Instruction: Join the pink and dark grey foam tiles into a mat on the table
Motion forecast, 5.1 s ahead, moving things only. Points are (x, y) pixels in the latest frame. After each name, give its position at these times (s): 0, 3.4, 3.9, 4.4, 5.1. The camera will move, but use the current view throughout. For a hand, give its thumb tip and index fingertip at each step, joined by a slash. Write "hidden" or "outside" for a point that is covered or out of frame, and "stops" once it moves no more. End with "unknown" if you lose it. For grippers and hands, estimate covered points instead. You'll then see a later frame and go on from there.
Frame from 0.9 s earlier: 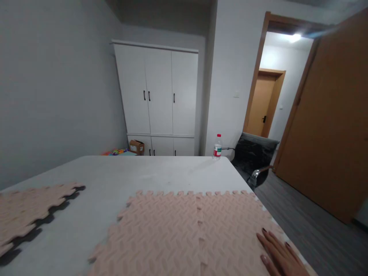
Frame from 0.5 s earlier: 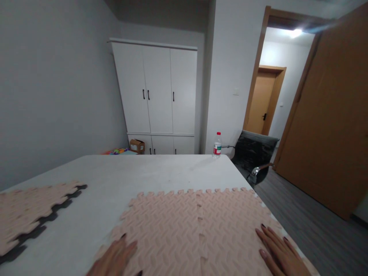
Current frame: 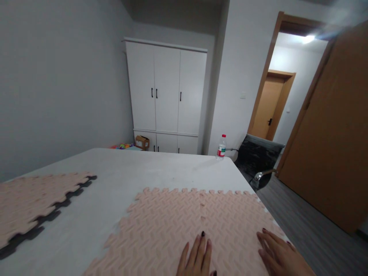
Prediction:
pink foam tile: (32, 199) hidden (227, 172) stops

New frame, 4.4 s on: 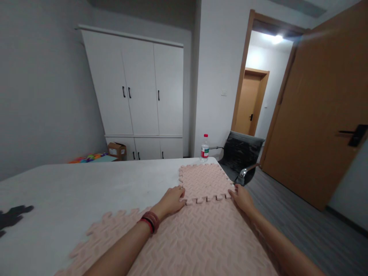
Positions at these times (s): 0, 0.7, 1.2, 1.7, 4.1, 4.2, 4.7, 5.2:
dark grey foam tile: (9, 218) (9, 218) (9, 218) (9, 218) (26, 198) (90, 175) (154, 188) (154, 187)
left hand: (184, 199)/(183, 198) (190, 199)/(186, 194) (189, 199)/(186, 193) (191, 200)/(194, 190) outside (14, 224)/outside (103, 214)/(110, 206) (105, 209)/(110, 207)

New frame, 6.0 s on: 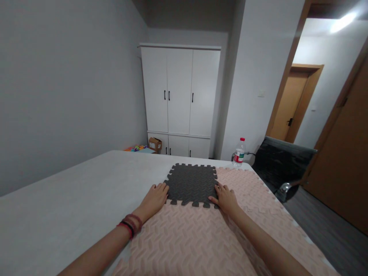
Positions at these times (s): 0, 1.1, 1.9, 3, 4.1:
left hand: (167, 194)/(169, 192) (189, 192)/(190, 183) (204, 177)/(203, 170) (213, 174)/(213, 165) (178, 196)/(180, 186)
right hand: (209, 196)/(214, 186) (194, 193)/(198, 183) (265, 199)/(264, 190) stops

